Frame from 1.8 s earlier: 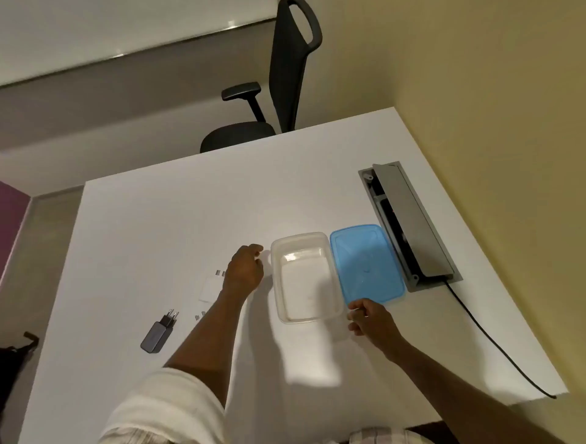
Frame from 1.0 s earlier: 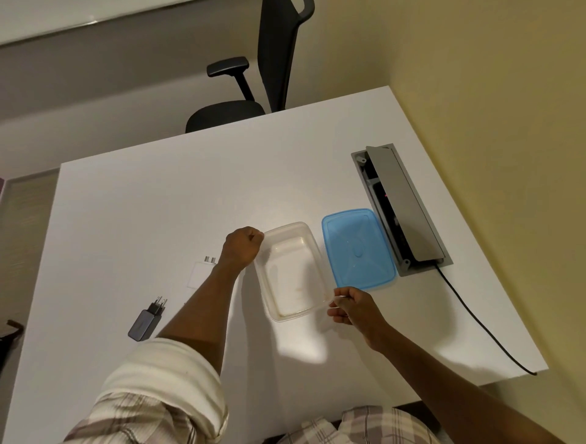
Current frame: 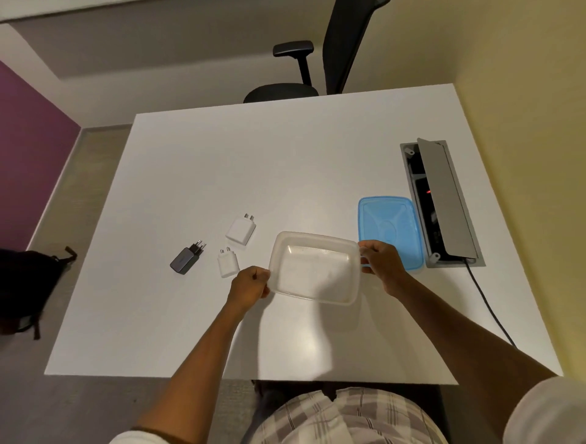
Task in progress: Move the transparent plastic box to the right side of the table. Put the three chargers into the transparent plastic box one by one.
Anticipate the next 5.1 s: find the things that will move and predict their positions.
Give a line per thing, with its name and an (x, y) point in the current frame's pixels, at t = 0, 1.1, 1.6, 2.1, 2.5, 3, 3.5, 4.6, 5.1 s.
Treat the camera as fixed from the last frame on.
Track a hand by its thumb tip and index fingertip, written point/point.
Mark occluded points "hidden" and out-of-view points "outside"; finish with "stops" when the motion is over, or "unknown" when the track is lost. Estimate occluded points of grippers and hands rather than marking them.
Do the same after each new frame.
small white charger: (228, 263) (228, 263) (228, 263) (224, 264) (221, 266) (266, 255) (289, 270) stops
left hand: (264, 276)/(267, 284) (215, 296)/(222, 297) (188, 300)/(194, 300) (205, 308)/(196, 286) (208, 307)/(199, 287) (206, 309)/(197, 287) (207, 309)/(197, 288) (174, 307)/(162, 286) (174, 305)/(163, 285)
right hand: (362, 248)/(357, 247) (355, 233)/(354, 227) (251, 243)/(247, 238) (218, 281)/(224, 248) (215, 278)/(221, 255) (248, 267)/(266, 241) (276, 282)/(293, 260) (207, 271)/(217, 255) (161, 268)/(182, 245)

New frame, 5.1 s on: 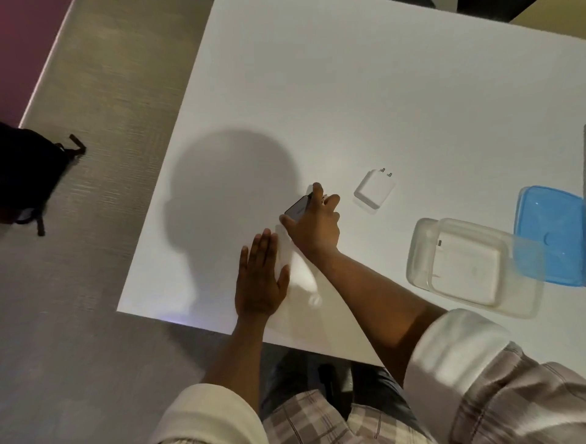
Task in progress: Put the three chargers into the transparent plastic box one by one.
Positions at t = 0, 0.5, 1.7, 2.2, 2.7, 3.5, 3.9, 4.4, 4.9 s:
dark gray charger: (299, 208) (309, 220) (470, 260) (450, 261) stops
large white charger: (375, 188) (375, 188) (375, 188) (375, 188) (375, 188) (371, 182) (368, 200) (394, 245) (512, 261)
left hand: (284, 264)/(269, 235) (283, 265)/(269, 237) (362, 263)/(345, 231) (359, 263)/(343, 231) (345, 249)/(338, 218) (328, 217)/(327, 186) (329, 216)/(327, 186) (360, 231)/(358, 221) (448, 260)/(451, 228)
right hand: (281, 218)/(310, 193) (307, 244)/(300, 212) (463, 283)/(473, 245) (445, 282)/(448, 247) (458, 240)/(477, 208) (359, 190)/(385, 168) (359, 213)/(380, 186) (388, 260)/(411, 223) (502, 280)/(529, 249)

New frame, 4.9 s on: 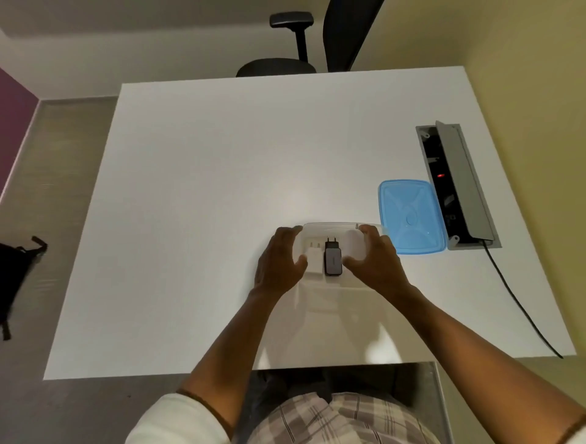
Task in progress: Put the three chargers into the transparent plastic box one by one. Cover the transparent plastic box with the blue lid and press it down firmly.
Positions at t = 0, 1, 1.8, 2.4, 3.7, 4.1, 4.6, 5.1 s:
blue plastic lid: (412, 216) (412, 216) (412, 216) (411, 218) (400, 176) (364, 226) (348, 258) (347, 254)
large white charger: (355, 244) (349, 256) (354, 259) (354, 259) (354, 259) (354, 259) hidden hidden
left hand: (302, 256)/(300, 230) (316, 277)/(300, 232) (350, 220)/(354, 222) (383, 196)/(380, 186) (359, 140)/(359, 149) (325, 200)/(323, 193) (324, 258)/(314, 229) (322, 259)/(304, 226)
right hand: (343, 261)/(359, 231) (347, 272)/(354, 243) (432, 238)/(431, 251) (448, 258)/(447, 261) (454, 202)/(446, 210) (411, 256)/(418, 241) (386, 288)/(393, 264) (382, 280)/(390, 258)

